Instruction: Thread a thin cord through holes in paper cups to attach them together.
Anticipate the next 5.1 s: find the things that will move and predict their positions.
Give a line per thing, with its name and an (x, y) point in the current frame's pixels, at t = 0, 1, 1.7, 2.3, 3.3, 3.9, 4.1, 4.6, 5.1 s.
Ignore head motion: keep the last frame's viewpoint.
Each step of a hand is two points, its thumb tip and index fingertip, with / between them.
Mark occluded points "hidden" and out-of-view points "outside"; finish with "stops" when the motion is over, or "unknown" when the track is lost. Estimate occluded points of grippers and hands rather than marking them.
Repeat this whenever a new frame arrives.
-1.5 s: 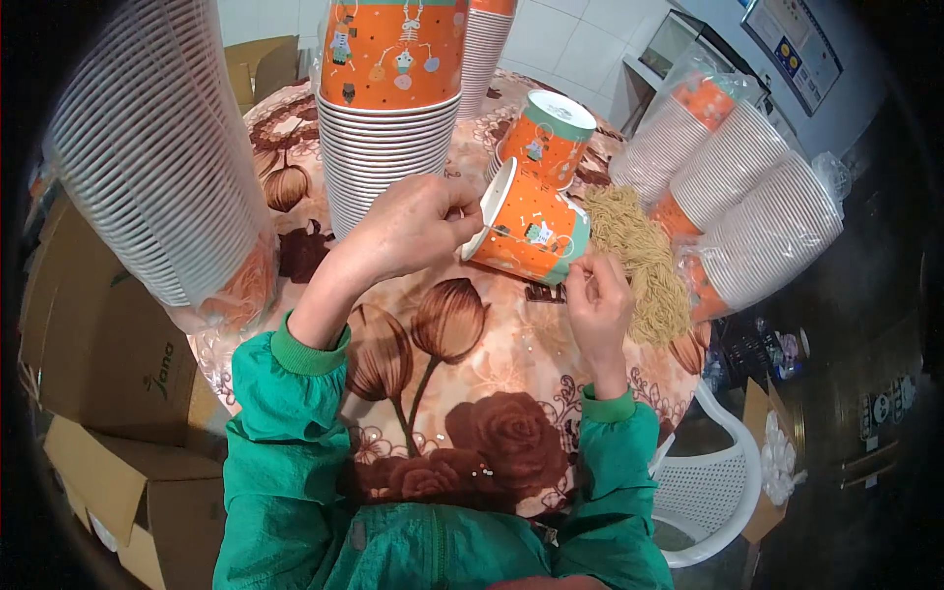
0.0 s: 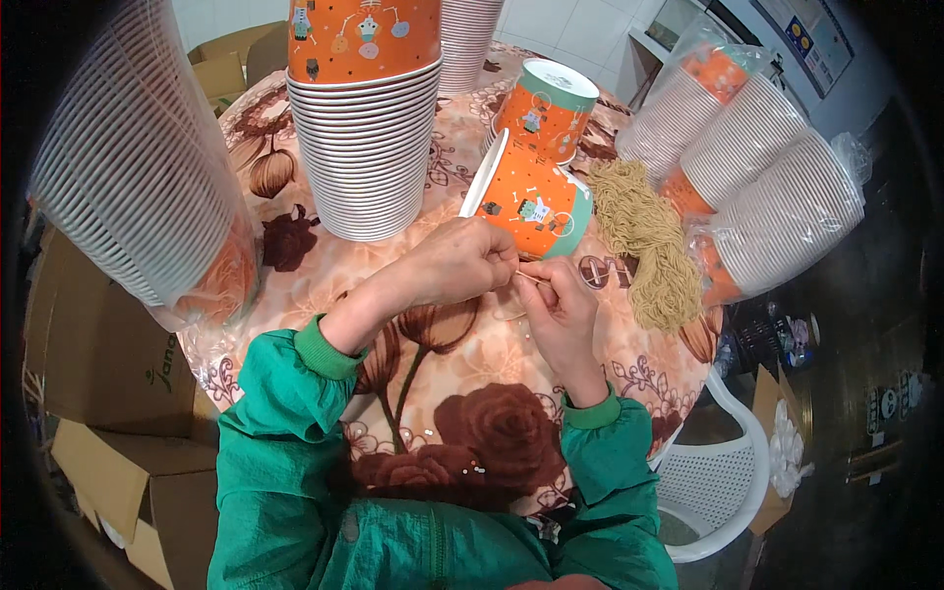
thin tan cord: (525, 276) (520, 275) (509, 277) (510, 278) (516, 282) (496, 258) stops
left hand: (506, 268)/(503, 270) (515, 274)/(507, 281) (504, 275)/(495, 269) (509, 275)/(495, 292) (500, 277)/(496, 269) (479, 237)/(484, 226) (488, 242)/(490, 232) (503, 249)/(494, 241) (497, 252)/(503, 246)
right hand: (523, 278)/(527, 269) (526, 284)/(532, 276) (519, 283)/(523, 278) (520, 286)/(523, 281) (510, 288)/(513, 290) (512, 259)/(519, 260) (515, 245)/(524, 248) (521, 246)/(528, 250) (517, 251)/(529, 254)

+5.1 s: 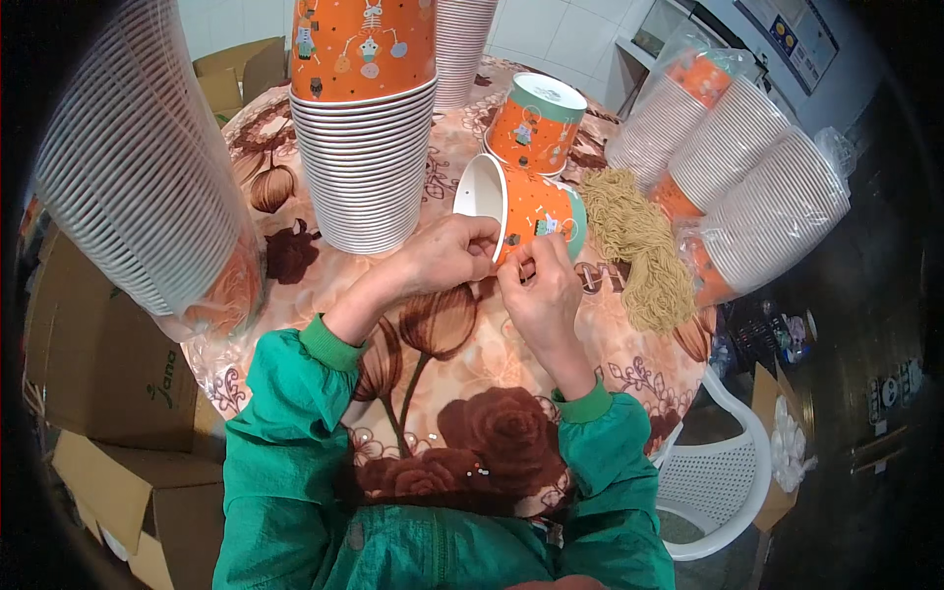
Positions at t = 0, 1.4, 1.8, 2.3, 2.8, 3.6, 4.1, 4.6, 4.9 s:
orange Halloween paper cup: (522, 211) (514, 214) (507, 213) (496, 200) (503, 209) (553, 230) (547, 230) stops
thin tan cord: (497, 268) (515, 284) (517, 292) (498, 270) (501, 286) (499, 286) (490, 293) (490, 296) (477, 303)
left hand: (493, 261)/(499, 255) (506, 269)/(501, 271) (490, 253)/(487, 258) (462, 253)/(455, 255) (487, 291)/(464, 285) (502, 252)/(502, 251) (483, 268)/(477, 278) (495, 278)/(493, 281) (480, 274)/(479, 277)
right hand: (513, 259)/(524, 261) (518, 271)/(517, 274) (521, 272)/(504, 275) (499, 284)/(487, 265) (498, 283)/(490, 274) (502, 281)/(493, 275) (494, 285)/(486, 282) (484, 295)/(478, 295) (483, 295)/(484, 295)

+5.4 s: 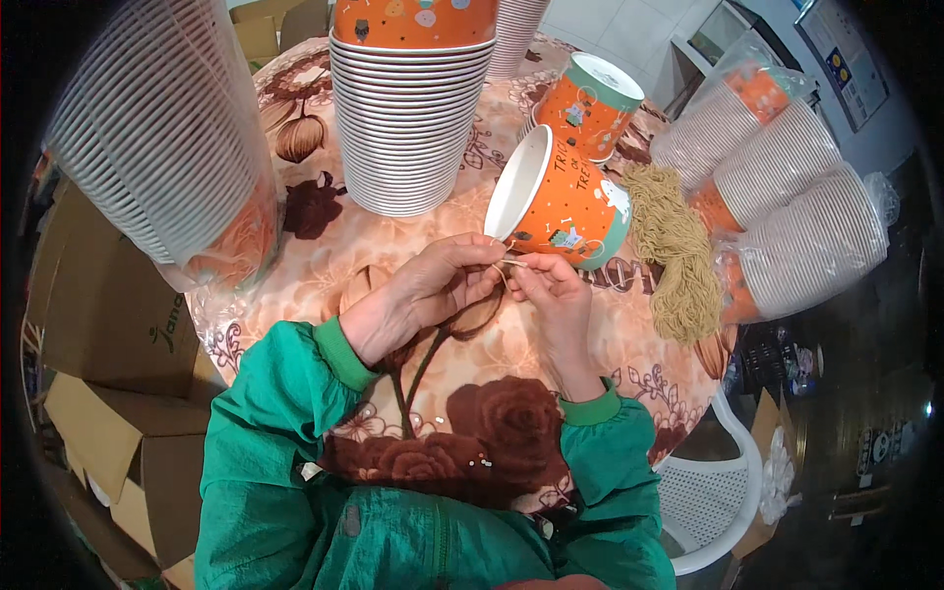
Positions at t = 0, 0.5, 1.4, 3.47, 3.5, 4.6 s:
left hand: (496, 246)/(497, 246) (501, 252)/(508, 254) (497, 250)/(502, 254) (497, 264)/(495, 254) (497, 264)/(495, 253) (504, 264)/(512, 246)
right hand: (522, 267)/(520, 257) (520, 273)/(519, 256) (512, 276)/(514, 275) (516, 262)/(517, 254) (516, 261)/(517, 254) (513, 272)/(519, 262)

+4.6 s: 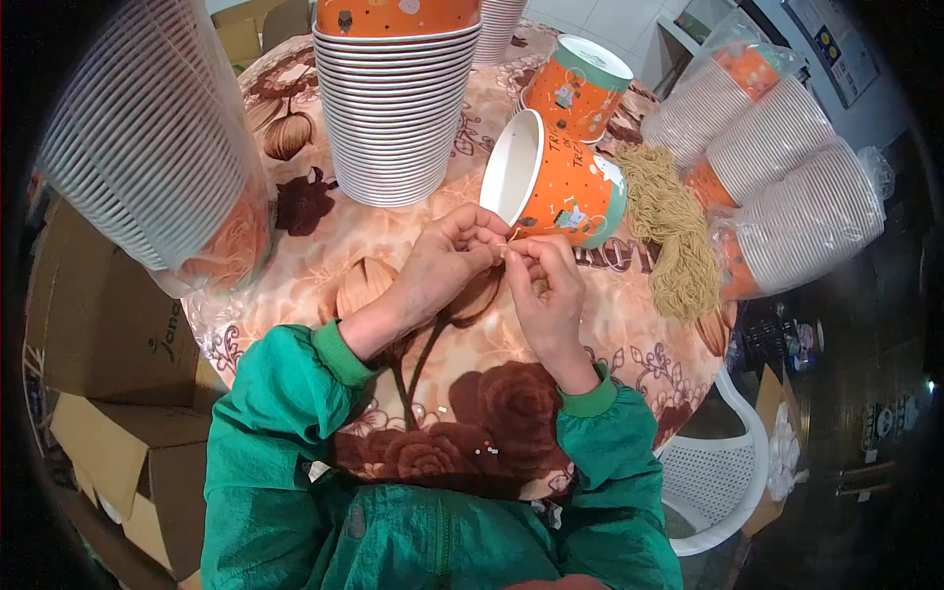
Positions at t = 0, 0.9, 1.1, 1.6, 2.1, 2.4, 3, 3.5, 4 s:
thin tan cord: (506, 246) (514, 263) (513, 269) (511, 267) (509, 266) (509, 267) (507, 263) (516, 232) (515, 237)
left hand: (502, 250)/(509, 231) (499, 252)/(509, 239) (499, 264)/(511, 248) (495, 257)/(501, 248) (496, 253)/(500, 244) (497, 255)/(501, 245) (488, 256)/(493, 242) (488, 250)/(506, 228) (501, 232)/(510, 215)
right hand: (511, 257)/(517, 247) (528, 253)/(518, 256) (528, 257)/(516, 262) (528, 264)/(514, 263) (532, 260)/(509, 260) (525, 269)/(508, 266) (522, 267)/(512, 269) (523, 247)/(518, 249) (524, 245)/(521, 249)

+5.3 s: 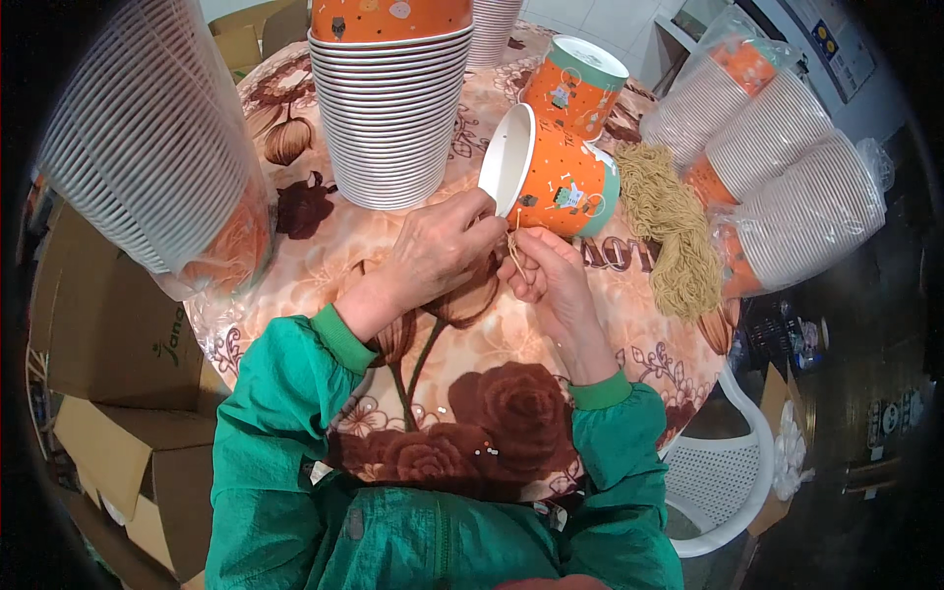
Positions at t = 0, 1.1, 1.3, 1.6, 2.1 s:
left hand: (494, 243)/(495, 229) (491, 241)/(495, 225) (493, 246)/(496, 231) (495, 245)/(494, 236) (503, 258)/(511, 242)
right hand: (526, 230)/(518, 239) (516, 248)/(500, 248) (521, 234)/(504, 241) (519, 236)/(510, 248) (522, 244)/(514, 257)

